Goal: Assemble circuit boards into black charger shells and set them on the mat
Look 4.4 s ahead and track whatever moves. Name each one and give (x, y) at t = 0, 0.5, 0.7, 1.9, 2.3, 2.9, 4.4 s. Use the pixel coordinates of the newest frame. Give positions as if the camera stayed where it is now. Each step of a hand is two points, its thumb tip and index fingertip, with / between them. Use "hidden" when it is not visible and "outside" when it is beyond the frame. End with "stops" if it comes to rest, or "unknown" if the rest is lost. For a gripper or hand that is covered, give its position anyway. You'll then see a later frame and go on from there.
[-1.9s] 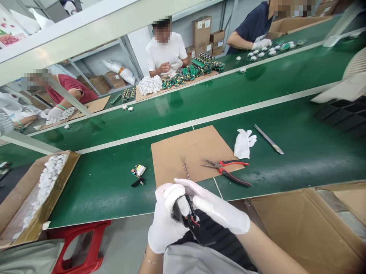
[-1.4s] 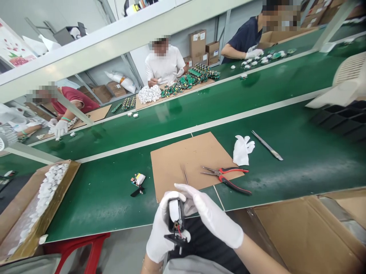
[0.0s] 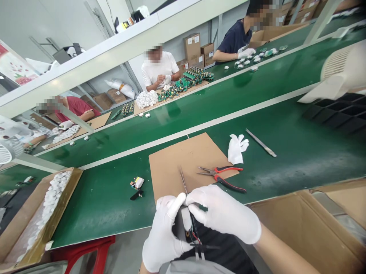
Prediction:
black charger shell with circuit board inside: (185, 223) (171, 199) (146, 149) hidden (166, 125) stops
circuit board with yellow transformer and black plug cap: (137, 184) (137, 184) (137, 184) (137, 184) (137, 184) (137, 184) (187, 216)
black charger shell: hidden hidden hidden hidden hidden (194, 242) (166, 262)
left hand: (199, 238)/(183, 195) (183, 212)/(170, 183) (153, 150)/(147, 145) unknown
right hand: (196, 204)/(198, 214) (196, 175)/(198, 181) (203, 188)/(196, 186) unknown

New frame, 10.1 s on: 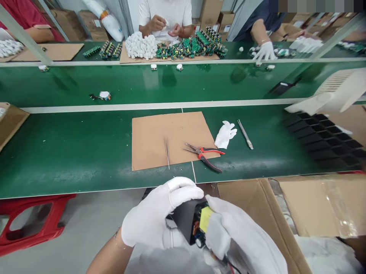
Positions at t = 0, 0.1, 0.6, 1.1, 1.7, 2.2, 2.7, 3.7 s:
circuit board with yellow transformer and black plug cap: (210, 228) (211, 229) (210, 226) (214, 230) (192, 211) (143, 159) (144, 157) hidden
black charger shell: (188, 218) (188, 219) (186, 217) (190, 220) (180, 208) (158, 170) (156, 165) (92, 156)
left hand: (191, 237)/(207, 195) (189, 237)/(207, 196) (184, 230)/(205, 198) (190, 227)/(210, 201) (190, 224)/(197, 189) (142, 163)/(154, 151) (140, 155)/(158, 151) (117, 154)/(105, 144)
right hand: (209, 266)/(220, 220) (213, 254)/(221, 221) (215, 233)/(217, 209) (219, 234)/(217, 216) (214, 217)/(203, 174) (193, 167)/(188, 152) (182, 167)/(180, 158) (182, 169)/(179, 161)

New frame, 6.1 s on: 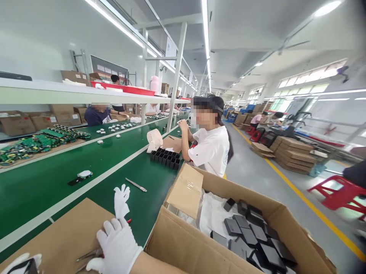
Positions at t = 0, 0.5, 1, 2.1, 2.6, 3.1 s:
red and black needle-nose pliers: (103, 250) (126, 240) outside hidden hidden (125, 247)
right hand: (78, 272)/(100, 243) (124, 257)/(133, 253) outside outside unknown

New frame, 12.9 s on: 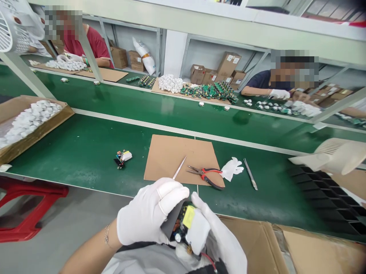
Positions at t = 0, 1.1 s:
circuit board with yellow transformer and black plug cap: (191, 227) (175, 213)
black charger shell: (174, 219) (173, 208)
left hand: (187, 233)/(189, 192) (188, 230)/(195, 198)
right hand: (184, 242)/(200, 209) (176, 208)/(177, 180)

